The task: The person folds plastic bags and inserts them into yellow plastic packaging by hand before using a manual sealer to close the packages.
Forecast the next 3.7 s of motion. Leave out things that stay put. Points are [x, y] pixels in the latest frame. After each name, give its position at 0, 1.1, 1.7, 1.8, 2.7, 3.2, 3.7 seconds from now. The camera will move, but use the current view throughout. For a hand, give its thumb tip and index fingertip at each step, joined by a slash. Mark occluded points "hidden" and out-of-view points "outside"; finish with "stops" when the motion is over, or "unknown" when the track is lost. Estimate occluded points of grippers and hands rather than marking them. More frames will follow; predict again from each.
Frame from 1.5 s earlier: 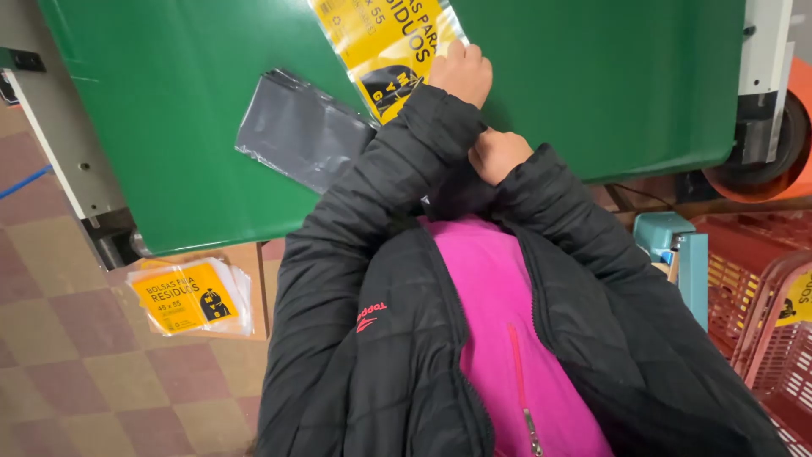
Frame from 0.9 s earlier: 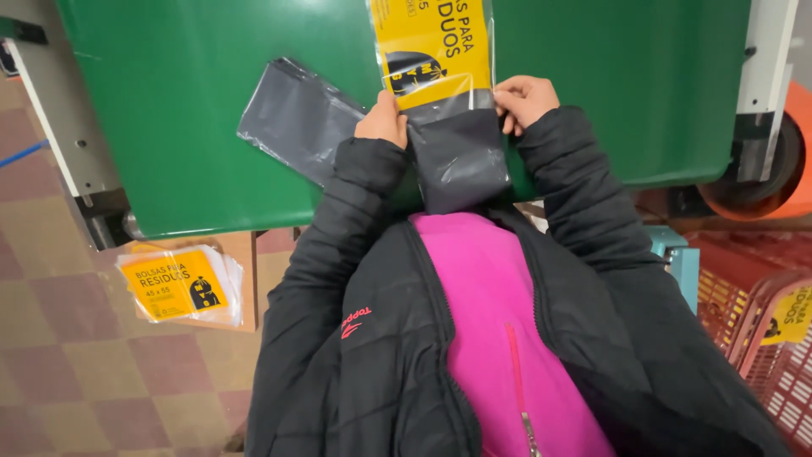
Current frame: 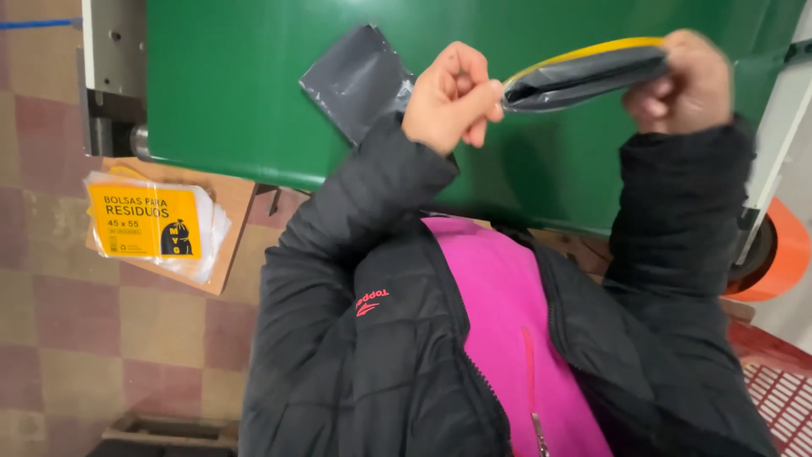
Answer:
yellow printed plastic package: [584, 63] [525, 110] stops
folded black plastic bag: [359, 84] [415, 113] [426, 112] [422, 116] [438, 183] [436, 174] [393, 166]
yellow printed plastic package: [145, 221] [138, 224] [159, 214] [166, 211] [358, 67] stops
left hand: [494, 94]/[482, 89] [204, 210]/[201, 212] [220, 217]/[202, 216] [217, 215]/[206, 212] [362, 101]/[366, 94] [375, 115]/[371, 103] [394, 105]/[396, 91]
right hand: [672, 63]/[677, 94] [429, 105]/[440, 91] [450, 118]/[461, 109] [443, 121]/[456, 112] [464, 179]/[464, 155] [459, 175]/[461, 156] [406, 158]/[416, 138]

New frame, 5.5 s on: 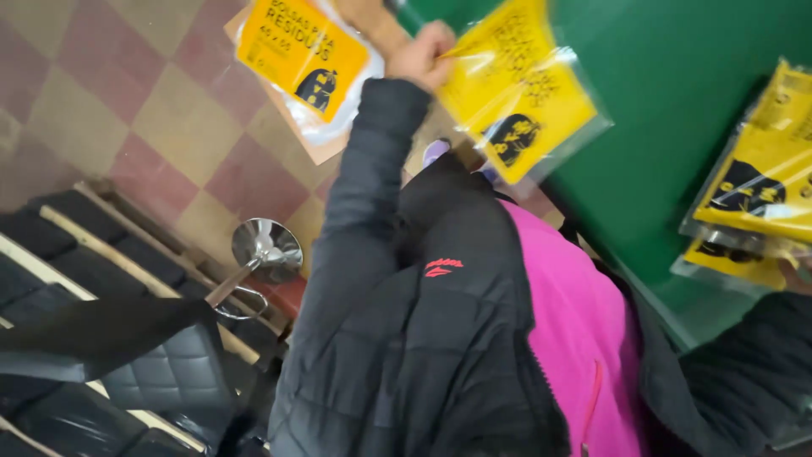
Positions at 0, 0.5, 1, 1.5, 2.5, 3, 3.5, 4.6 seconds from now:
yellow printed plastic package: hidden [727, 270] [789, 259] outside [533, 361] [470, 383] [478, 383] [494, 426]
yellow printed plastic package: hidden [748, 202] [759, 221] [773, 243] [529, 401] [511, 350] [550, 370] [560, 424]
yellow printed plastic package: [520, 95] [346, 41] [321, 86] [450, 157] hidden hidden hidden hidden
left hand: [448, 57]/[441, 47] [297, 44]/[288, 27] [360, 47]/[341, 18] [653, 204]/[687, 195] [554, 411]/[564, 414] [557, 359]/[556, 353] [597, 378]/[598, 368] [521, 414]/[551, 433]

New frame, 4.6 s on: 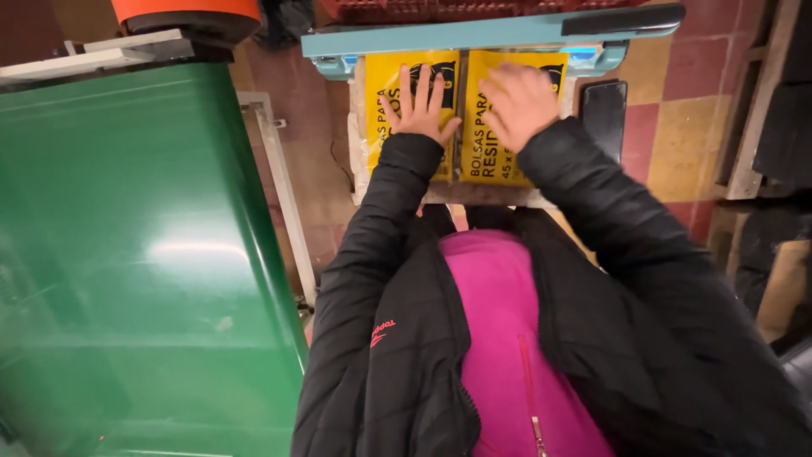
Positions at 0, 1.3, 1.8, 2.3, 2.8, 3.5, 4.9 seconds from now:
teal manual sealer arm: [490, 32] [459, 42] [452, 46] [455, 44] [471, 37] [445, 44] [445, 44]
left hand: [460, 121]/[440, 74] [505, 164]/[505, 121] [428, 146]/[411, 127] [407, 130]/[359, 106] [406, 122]/[367, 102] [386, 118]/[381, 111] [327, 258]/[298, 253]
right hand: [489, 110]/[489, 74] [534, 34]/[538, 21] [539, 35]/[539, 25] [544, 35]/[542, 26] [537, 57]/[539, 38] [526, 115]/[540, 94] outside

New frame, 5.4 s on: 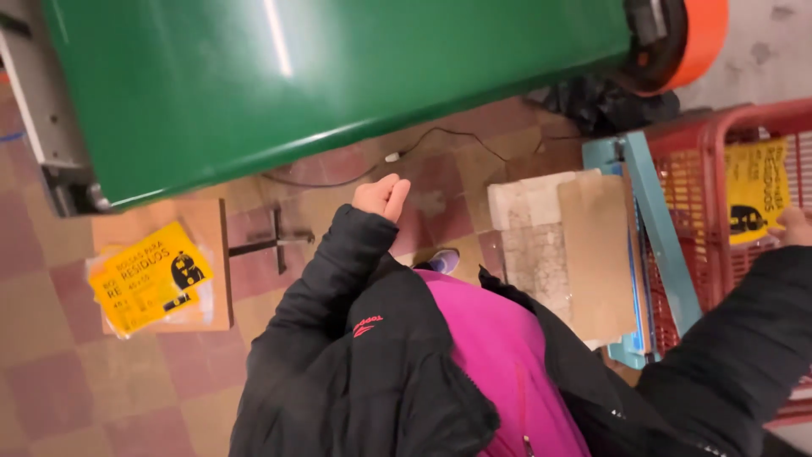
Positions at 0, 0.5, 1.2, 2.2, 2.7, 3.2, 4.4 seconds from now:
folded black plastic bag: hidden [139, 35] [143, 45] [257, 51] outside [285, 16] [279, 50]
left hand: [407, 185]/[395, 199] [275, 163]/[262, 173] [218, 135]/[175, 101] [193, 68]/[188, 66] [208, 34]/[203, 38] [197, 14]/[191, 9] [242, 93]/[204, 39]
right hand: [785, 210]/[788, 204] [386, 118]/[381, 109] [250, 37]/[265, 74] outside unknown

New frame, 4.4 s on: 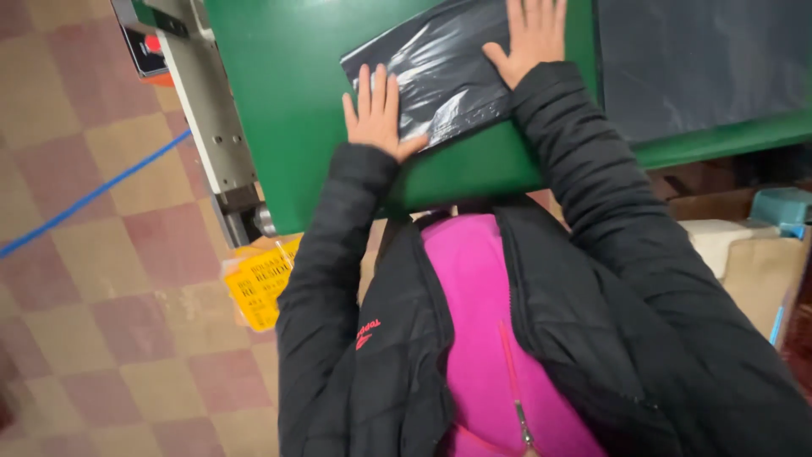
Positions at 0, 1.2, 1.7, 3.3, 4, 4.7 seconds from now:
folded black plastic bag: [444, 74] [497, 80] [500, 67] stops
folded black plastic bag: [704, 63] [681, 44] [754, 6] outside outside [729, 28]
left hand: [424, 144]/[392, 82] [612, 128]/[614, 85] [661, 142]/[665, 92] outside [674, 48]/outside outside/[648, 25]
right hand: [478, 55]/outside [771, 69]/outside [794, 56]/outside outside [703, 1]/outside [724, 86]/[711, 79]

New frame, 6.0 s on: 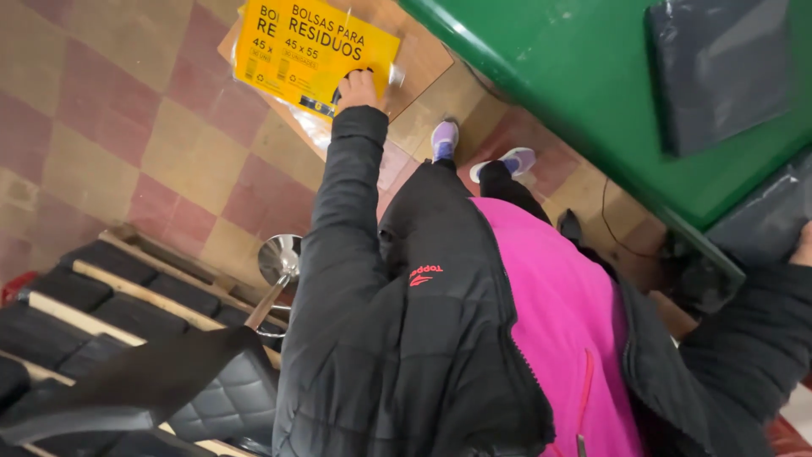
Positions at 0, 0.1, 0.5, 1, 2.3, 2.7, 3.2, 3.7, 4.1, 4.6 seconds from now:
yellow printed plastic package: [337, 53] [343, 58] [457, 57] outside outside outside [792, 178] outside outside outside
folded black plastic bag: [721, 70] [721, 70] [721, 70] [721, 70] [721, 70] [721, 70] [721, 70] [721, 70] [746, 84] [721, 105]
folded black plastic bag: hidden hidden [796, 222] [771, 306] [723, 230] [758, 236] [712, 245] hidden hidden hidden
left hand: [390, 92]/[375, 80] [387, 84]/[376, 73] [485, 105]/[486, 99] [780, 185]/[805, 171] outside [805, 194]/outside [711, 195]/[717, 191] outside [789, 27]/outside [381, 87]/[369, 92]

